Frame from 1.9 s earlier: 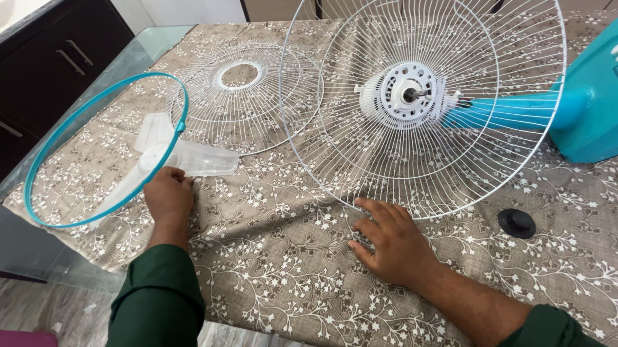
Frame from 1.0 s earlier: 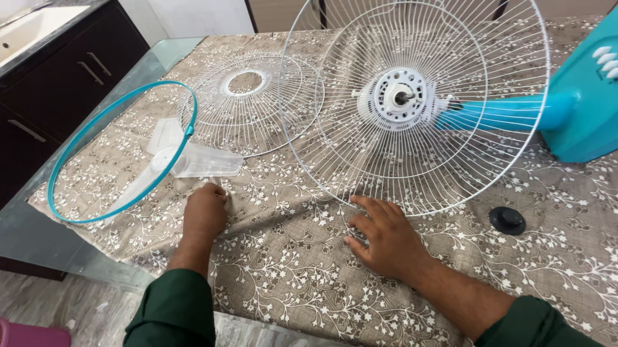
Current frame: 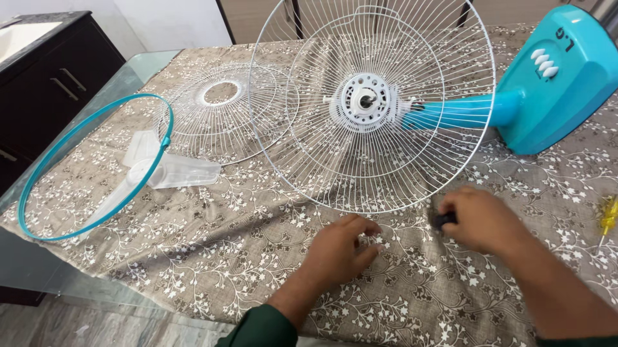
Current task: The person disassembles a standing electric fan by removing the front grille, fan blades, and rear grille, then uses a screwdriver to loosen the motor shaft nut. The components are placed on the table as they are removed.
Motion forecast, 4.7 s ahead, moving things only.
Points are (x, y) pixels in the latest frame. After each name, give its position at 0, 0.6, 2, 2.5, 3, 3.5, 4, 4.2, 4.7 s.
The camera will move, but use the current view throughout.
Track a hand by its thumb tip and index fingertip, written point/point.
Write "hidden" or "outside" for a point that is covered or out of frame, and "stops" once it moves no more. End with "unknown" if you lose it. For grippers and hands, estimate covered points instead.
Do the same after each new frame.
black blade cap: (443, 218) (287, 216) (170, 211) stops
left hand: (381, 251)/(378, 233) (303, 222)/(292, 201) (317, 186)/(294, 156) (314, 197)/(292, 155) stops
right hand: (449, 231)/(444, 216) (339, 217)/(348, 199) (355, 200)/(368, 182) (350, 117)/(373, 88) (351, 118)/(365, 90) (364, 121)/(352, 101) (343, 114)/(375, 96) (347, 114)/(371, 96) (374, 108)/(378, 85)

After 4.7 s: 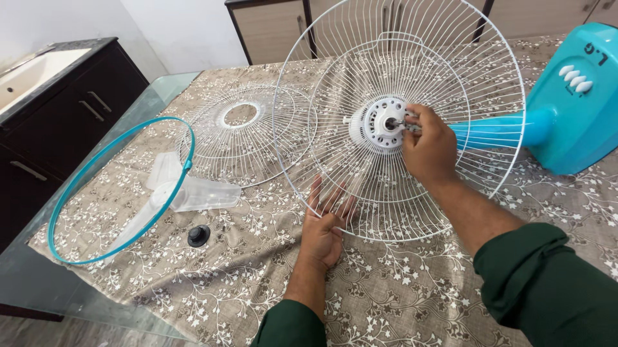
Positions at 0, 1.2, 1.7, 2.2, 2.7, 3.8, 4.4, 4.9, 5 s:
right hand: (404, 132)/(408, 108) (384, 142)/(402, 114) (376, 147)/(402, 117) (383, 140)/(411, 116) (410, 130)/(406, 123) (376, 142)/(400, 116) (383, 151)/(400, 117) (396, 138)/(388, 108) (381, 147)/(399, 110)

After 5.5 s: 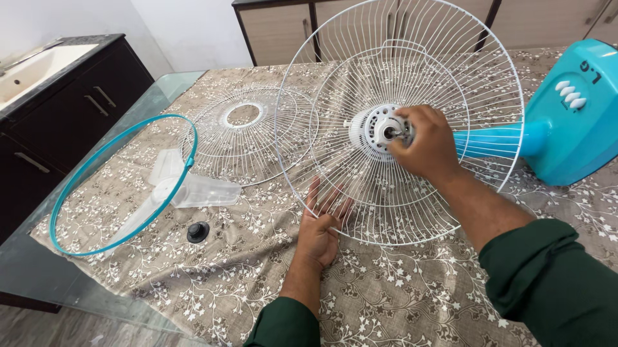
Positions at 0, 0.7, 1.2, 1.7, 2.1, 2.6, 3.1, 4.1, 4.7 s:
right hand: (393, 140)/(398, 114) (377, 152)/(396, 119) (390, 143)/(375, 137) (383, 147)/(384, 123) (381, 156)/(398, 118) (402, 137)/(408, 108) (405, 139)/(412, 121) (383, 154)/(410, 126) (374, 154)/(406, 125)

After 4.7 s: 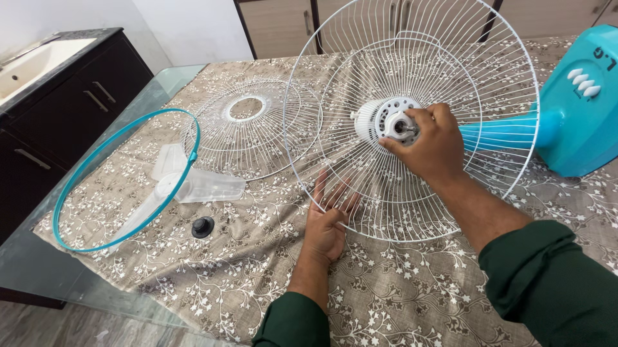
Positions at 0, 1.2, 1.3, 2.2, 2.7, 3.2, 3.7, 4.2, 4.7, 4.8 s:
large white wire rear grille: (404, 119) (406, 121) (405, 119) (407, 120) (418, 126) (417, 132) (417, 133) (422, 162) (361, 144) (327, 141)
white plastic lock nut: (400, 126) (400, 128) (398, 127) (405, 126) (444, 142) outside outside outside outside outside
turquoise fan stand with white motor: (505, 132) (506, 132) (504, 130) (503, 130) (514, 129) (503, 137) (497, 134) (499, 135) (496, 138) (495, 140)
left hand: (344, 218)/(325, 170) (345, 218)/(324, 169) (344, 218)/(324, 170) (343, 217)/(323, 169) (340, 214)/(322, 170) (339, 216)/(323, 173) (335, 215)/(321, 173) (325, 242)/(314, 199) (273, 244)/(268, 209) (259, 239)/(253, 208)
right hand: (381, 146)/(414, 116) (406, 146)/(394, 127) (402, 128)/(398, 132) (403, 145)/(401, 125) (434, 147)/(437, 130) (614, 150)/outside (595, 135)/(609, 141) (596, 126)/outside (600, 153)/(600, 171) (610, 156)/outside

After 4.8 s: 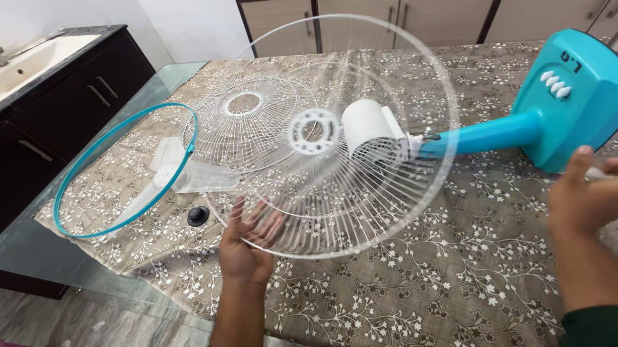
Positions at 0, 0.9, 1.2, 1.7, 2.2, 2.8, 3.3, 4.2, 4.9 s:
large white wire rear grille: (317, 133) (233, 107) (244, 104) stops
white plastic lock nut: (598, 173) (427, 214) (426, 215) (370, 216) (231, 209) (152, 225) (158, 231) (164, 228) (164, 228)
yellow screwdriver: hidden hidden hidden hidden hidden hidden hidden (499, 210) (435, 193)
left hand: (248, 223)/(245, 195) (215, 153)/(219, 166) (234, 163)/(229, 170) (355, 226)/(359, 206) (232, 210)/(217, 201) (165, 224)/(130, 225) (168, 227)/(130, 225) (370, 222)/(366, 217) (382, 163)/(393, 174)
right hand: (584, 153)/(597, 167) (424, 219)/(420, 209) (422, 221)/(421, 208) (370, 223)/(373, 206) (333, 235)/(333, 212) (341, 240)/(343, 228) (423, 224)/(421, 207) (508, 199)/(508, 188) (447, 204)/(457, 206)

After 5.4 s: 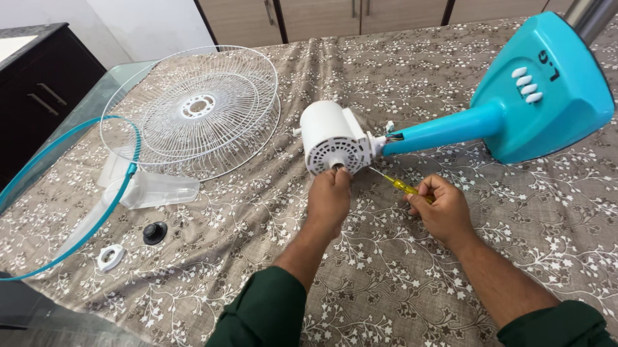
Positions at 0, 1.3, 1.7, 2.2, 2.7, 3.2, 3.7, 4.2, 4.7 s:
turquoise fan stand with white motor: (441, 129) (429, 134) stops
yellow screwdriver: (400, 185) (363, 195) stops
left hand: (344, 171)/(353, 185) (365, 224)/(354, 205) (376, 234)/(355, 192) (374, 233)/(362, 196) (373, 231)/(363, 196) (372, 232)/(362, 194) (375, 233)/(364, 202) stops
right hand: (410, 195)/(420, 197) (374, 210)/(373, 208) (376, 213)/(373, 198) (372, 212)/(359, 202) (377, 207)/(363, 201) (378, 207)/(362, 201) (379, 206)/(364, 204) (374, 209)/(366, 201) (373, 207)/(362, 198)

